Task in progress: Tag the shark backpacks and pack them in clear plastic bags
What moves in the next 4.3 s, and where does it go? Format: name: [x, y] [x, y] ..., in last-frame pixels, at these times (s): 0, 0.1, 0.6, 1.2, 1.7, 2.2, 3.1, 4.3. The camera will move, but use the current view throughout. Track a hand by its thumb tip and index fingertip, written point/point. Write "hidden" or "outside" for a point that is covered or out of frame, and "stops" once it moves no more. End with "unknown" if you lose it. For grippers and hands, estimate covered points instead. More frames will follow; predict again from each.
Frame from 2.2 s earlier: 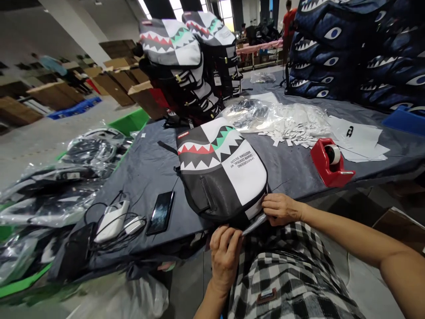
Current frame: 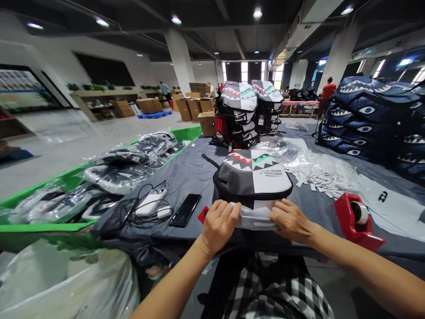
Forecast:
black and white shark backpack: [252, 180] [253, 182] [251, 187] [251, 189] [251, 187] [251, 189] stops
translucent white wrapping sheet: [256, 217] [257, 220] [255, 235] [259, 242] [260, 239] [258, 241] [257, 245] [260, 244]
left hand: [234, 214]/[244, 208] [240, 222]/[246, 216] [244, 240]/[242, 238] [246, 238]/[244, 239] [243, 240]/[244, 247] [247, 242]/[244, 243] [240, 249]/[241, 252] [243, 255]/[244, 256]
right hand: [273, 218]/[272, 222] [276, 212]/[274, 220] [273, 227]/[267, 229] [269, 233]/[271, 234] [272, 229]/[270, 234] [272, 232]/[274, 236] [271, 234]/[269, 237] [282, 236]/[282, 239]

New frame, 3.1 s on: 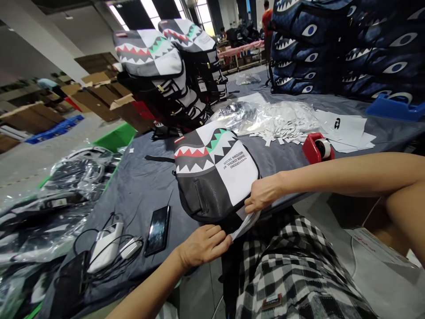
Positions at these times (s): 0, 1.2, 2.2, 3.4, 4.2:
black and white shark backpack: [216, 175] [219, 175] [220, 173] [221, 175] [224, 171]
translucent white wrapping sheet: [244, 225] [247, 223] [257, 214] [246, 224] [269, 201]
left hand: [228, 240]/[230, 242] [233, 243]/[235, 243] [256, 216]/[255, 233] [232, 230]/[238, 224] [266, 211]/[264, 217]
right hand: [255, 207]/[254, 211] [265, 203]/[266, 205] [262, 193]/[264, 199] [255, 217]/[249, 210] [300, 188]/[296, 181]

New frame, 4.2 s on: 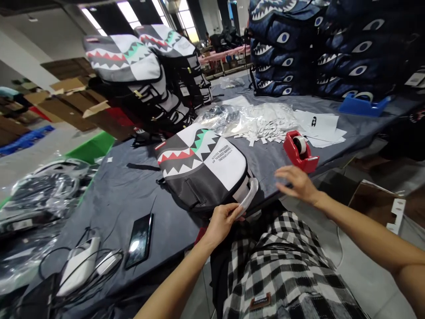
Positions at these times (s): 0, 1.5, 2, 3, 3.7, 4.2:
black and white shark backpack: [203, 171] [202, 171] [201, 171] [203, 172] [209, 170] [219, 176]
translucent white wrapping sheet: [249, 197] [248, 198] [248, 195] [252, 196] [240, 212] [244, 212]
left hand: [245, 206]/[246, 213] [253, 218]/[245, 214] [245, 211]/[246, 212] [244, 217]/[248, 203] [219, 225]/[223, 222] [226, 220]/[228, 220]
right hand: [277, 181]/[274, 175] [250, 212]/[251, 218] [239, 210]/[242, 210] [256, 198]/[255, 191] [250, 190]/[255, 189] [248, 186]/[256, 186]

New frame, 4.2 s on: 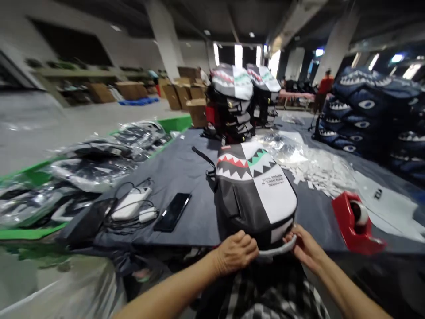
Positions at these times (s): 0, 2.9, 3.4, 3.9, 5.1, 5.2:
black and white shark backpack: [254, 195] [239, 179] stops
translucent white wrapping sheet: [276, 250] hidden hidden [222, 230] stops
translucent white wrapping sheet: hidden [381, 217] [375, 218] [400, 231] [295, 253] [295, 258]
red hang tag: [241, 251] [241, 251] [241, 251] [241, 251] [248, 255] [252, 253]
right hand: [287, 224]/[295, 229] [384, 221]/[384, 222] [375, 214]/[376, 219] [407, 220]/[408, 223] [292, 238]/[289, 233] [289, 243]/[287, 238]

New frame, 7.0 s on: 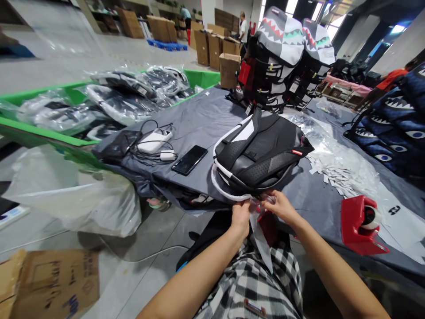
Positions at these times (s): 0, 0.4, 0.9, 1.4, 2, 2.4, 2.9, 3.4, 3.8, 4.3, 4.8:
translucent white wrapping sheet: [260, 230] [265, 217] [252, 218] [254, 220] [252, 219] [250, 225] [253, 222] [264, 223] [261, 221] stops
red hang tag: [268, 227] [264, 222] hidden hidden hidden hidden hidden [261, 227] [259, 227] stops
left hand: [253, 196]/[251, 194] [251, 196]/[248, 196] [251, 199]/[251, 199] [255, 200]/[252, 198] [252, 201]/[250, 202] [254, 199]/[253, 202] [252, 204]/[251, 201] [262, 202]/[261, 199] [259, 203]/[257, 202] [254, 205]/[256, 205] [256, 203]/[255, 205]
right hand: [262, 203]/[260, 197] [266, 194]/[265, 199] [253, 203]/[250, 207] [259, 202]/[255, 201] [257, 195]/[257, 201] [252, 205]/[254, 206] [256, 197]/[257, 203] [258, 195]/[258, 202] [345, 227]/[340, 228] [379, 234]/[375, 244] [355, 234]/[351, 252]

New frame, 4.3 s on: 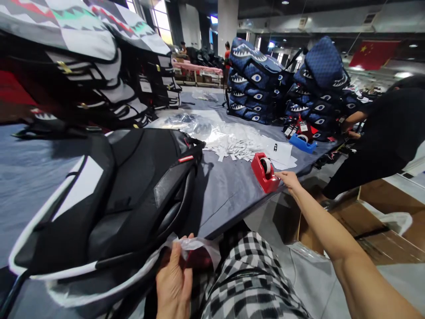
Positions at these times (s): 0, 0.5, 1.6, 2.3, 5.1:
black and white shark backpack: [116, 208] [116, 208] [116, 208] [116, 208] [163, 193]
red hang tag: [198, 259] [195, 258] [190, 264] [191, 265] hidden
left hand: [179, 243]/[180, 240] [179, 238]/[179, 241] [166, 243]/[173, 235] [171, 239]/[173, 236] [38, 194]/[54, 200]
right hand: [272, 170]/[275, 177] [261, 185]/[267, 196] [179, 231]/[181, 230] [184, 234]/[180, 236] [46, 201]/[73, 204]

